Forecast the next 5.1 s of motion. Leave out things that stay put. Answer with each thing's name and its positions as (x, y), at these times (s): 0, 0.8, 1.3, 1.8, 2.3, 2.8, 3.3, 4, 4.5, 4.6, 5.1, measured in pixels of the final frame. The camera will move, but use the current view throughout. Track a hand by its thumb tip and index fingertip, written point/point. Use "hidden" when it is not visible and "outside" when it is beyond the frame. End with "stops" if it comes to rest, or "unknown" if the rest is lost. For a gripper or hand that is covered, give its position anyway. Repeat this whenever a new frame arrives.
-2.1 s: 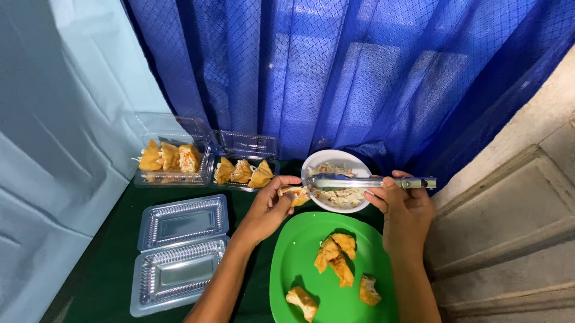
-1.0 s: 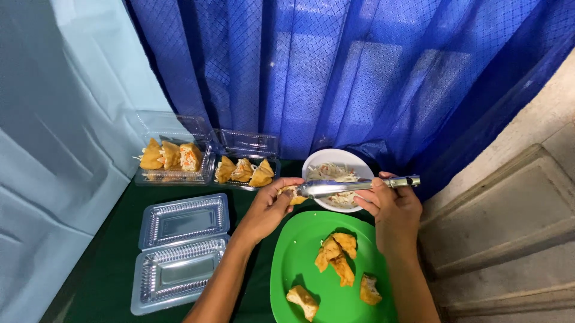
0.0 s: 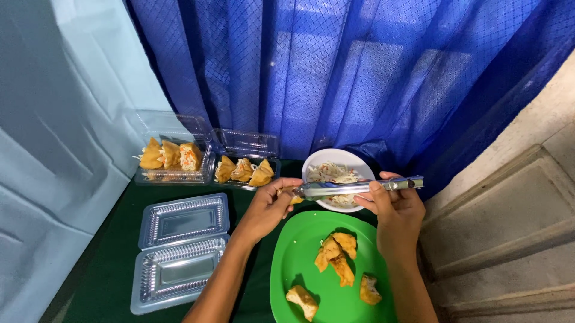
metal tongs: (360, 187) (360, 186) (360, 186) (365, 184) (367, 183) (395, 177) (379, 180) (392, 177) (377, 178) (387, 177) (363, 185)
stuffed fried tofu piece: (293, 196) (292, 194) (294, 193) (295, 190) (298, 191) (295, 186) stops
left hand: (290, 195)/(302, 184) (305, 212)/(307, 179) (305, 208)/(300, 173) (306, 205)/(301, 179) (307, 205)/(301, 182) (303, 199)/(296, 176) (303, 196)/(293, 176) (300, 196)/(292, 175) stops
right hand: (376, 184)/(383, 178) (374, 184)/(382, 179) (375, 183)/(382, 179) (386, 180)/(391, 175) (388, 180)/(394, 174) (408, 176)/(423, 173) (382, 180)/(395, 175) (399, 178)/(416, 172) (369, 184)/(386, 178) (389, 178)/(405, 173) (357, 191)/(376, 179)

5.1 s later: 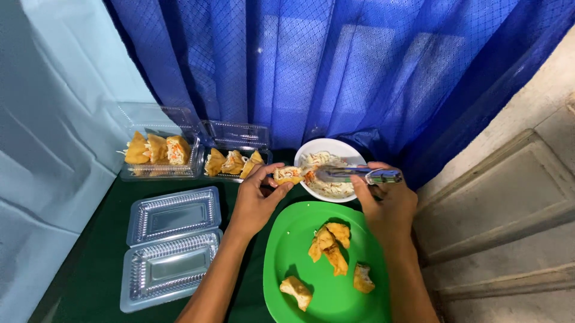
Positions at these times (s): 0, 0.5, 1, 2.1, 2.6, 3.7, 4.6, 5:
metal tongs: (357, 175) (371, 171) (369, 174) (372, 168) (363, 171) (362, 174) (380, 170) (392, 166)
stuffed fried tofu piece: (287, 176) (294, 182) (295, 185) (291, 179) stops
left hand: (291, 186)/(284, 166) (296, 195)/(290, 173) (300, 197)/(295, 176) (293, 189)/(286, 169) (295, 189)/(287, 171) (298, 194)/(291, 172) (292, 190)/(285, 172) (295, 191)/(286, 172)
right hand: (351, 181)/(370, 169) (394, 173)/(401, 167) (392, 173)/(398, 167) (382, 168)/(394, 162) (385, 171)/(392, 167) (380, 172)/(387, 168) (389, 169)/(401, 161) (393, 168)/(414, 160)

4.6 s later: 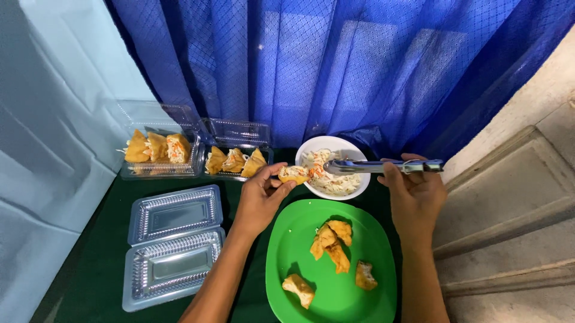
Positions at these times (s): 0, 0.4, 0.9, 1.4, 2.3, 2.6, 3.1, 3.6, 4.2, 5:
metal tongs: (382, 167) (394, 163) (371, 169) (377, 165) (362, 172) (358, 173) (357, 173) (360, 173) (360, 173) (369, 168)
left hand: (294, 188)/(286, 169) (296, 188)/(288, 169) (293, 187)/(285, 169) (298, 191)/(290, 172) (297, 190)/(292, 169) (309, 201)/(293, 164) (303, 195)/(290, 163) (306, 196)/(289, 158) (304, 194)/(289, 159) (297, 189)/(281, 156)
right hand: (391, 166)/(403, 158) (395, 165)/(416, 157) (372, 172)/(390, 161) (399, 165)/(407, 161) (381, 169)/(390, 165) (375, 169)/(383, 166) (377, 168)/(385, 165) (379, 168)/(387, 166) (377, 168)/(387, 163) (377, 165)/(394, 159)

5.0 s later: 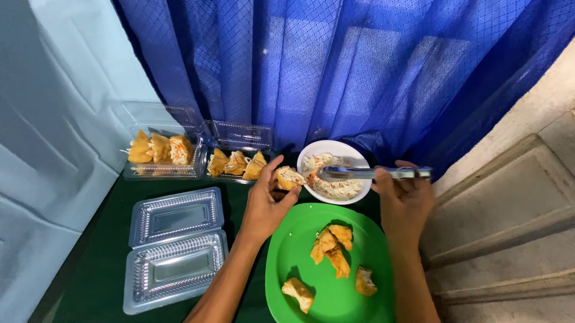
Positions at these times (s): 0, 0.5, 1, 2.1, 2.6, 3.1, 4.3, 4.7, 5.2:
metal tongs: (373, 173) (379, 173) (374, 173) (364, 174) (354, 179) (357, 179) (373, 171) (368, 168) (380, 169)
right hand: (381, 170)/(398, 164) (392, 170)/(404, 164) (382, 172)/(397, 166) (382, 176)/(395, 172) (376, 175)/(381, 174) (374, 172)/(381, 171) (376, 169)/(395, 166) (370, 169)/(386, 165) (385, 168)/(402, 164)

